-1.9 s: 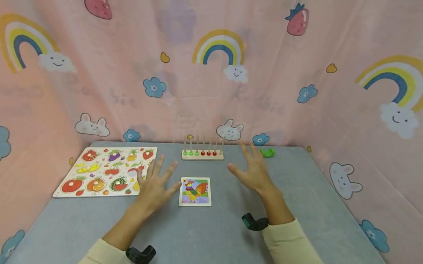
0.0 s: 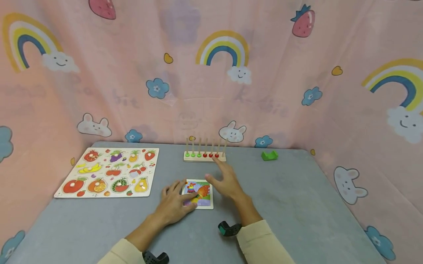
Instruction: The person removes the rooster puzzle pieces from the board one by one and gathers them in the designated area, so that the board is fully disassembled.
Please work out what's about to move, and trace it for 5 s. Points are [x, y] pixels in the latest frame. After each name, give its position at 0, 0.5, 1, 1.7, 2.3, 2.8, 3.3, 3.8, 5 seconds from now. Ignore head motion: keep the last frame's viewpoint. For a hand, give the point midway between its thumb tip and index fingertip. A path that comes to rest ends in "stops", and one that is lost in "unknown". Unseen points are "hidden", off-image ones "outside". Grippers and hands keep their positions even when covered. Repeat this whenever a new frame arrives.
rooster head puzzle piece: [191, 186] [191, 186] [191, 185] [191, 184] [191, 184] [190, 183] [190, 180] [202, 174] [238, 169]
right hand: [215, 165] [203, 169] [195, 181] [194, 185] [194, 184] [195, 184] [198, 180] [209, 174] [245, 169]

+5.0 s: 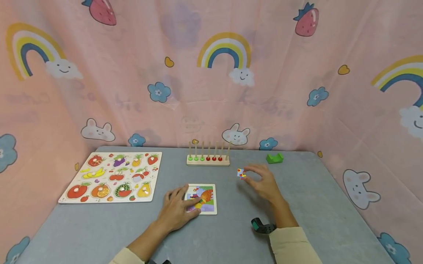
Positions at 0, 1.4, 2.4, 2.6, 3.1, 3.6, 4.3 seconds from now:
right hand: [249, 173] [252, 176] [247, 164] [243, 163] [229, 166] [218, 168] [210, 178]

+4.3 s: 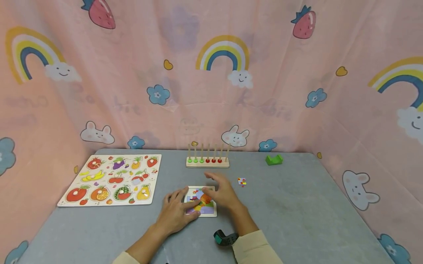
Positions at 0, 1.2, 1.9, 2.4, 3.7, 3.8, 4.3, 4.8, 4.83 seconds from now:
light blue puzzle piece: [200, 191] [200, 192] [200, 192] [200, 192] [205, 185] [207, 184] [221, 177] [240, 172] [241, 172]
right hand: [210, 180] [207, 191] [208, 191] [207, 190] [212, 183] [213, 182] [228, 177] [247, 171] [248, 171]

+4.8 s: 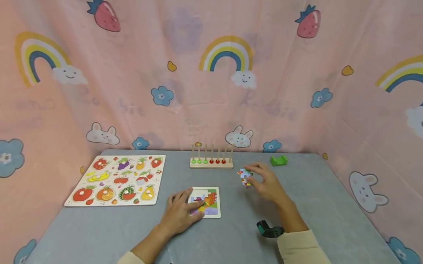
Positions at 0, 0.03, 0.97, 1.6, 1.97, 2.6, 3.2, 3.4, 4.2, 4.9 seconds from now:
light blue puzzle piece: [244, 173] [245, 173] [266, 178] [265, 182] stops
right hand: [251, 172] [252, 172] [272, 176] [272, 179] [276, 174] [271, 167] [250, 167] [242, 168] [222, 180] [218, 189]

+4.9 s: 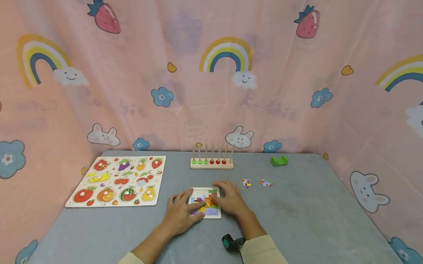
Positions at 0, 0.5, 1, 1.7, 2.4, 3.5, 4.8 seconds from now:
green and orange puzzle piece: [212, 193] [213, 194] [213, 194] [214, 193] [219, 185] [254, 173] [283, 181]
right hand: [218, 190] [218, 193] [217, 193] [220, 191] [226, 183] [262, 171] [290, 178]

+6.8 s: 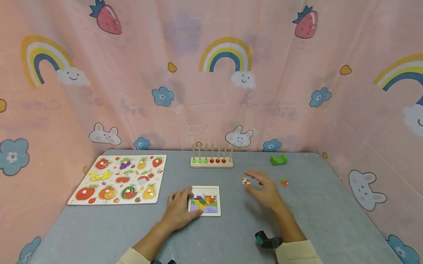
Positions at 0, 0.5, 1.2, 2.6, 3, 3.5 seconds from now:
right hand: [250, 179] [229, 182] [208, 185] [206, 197] [207, 197] [203, 198]

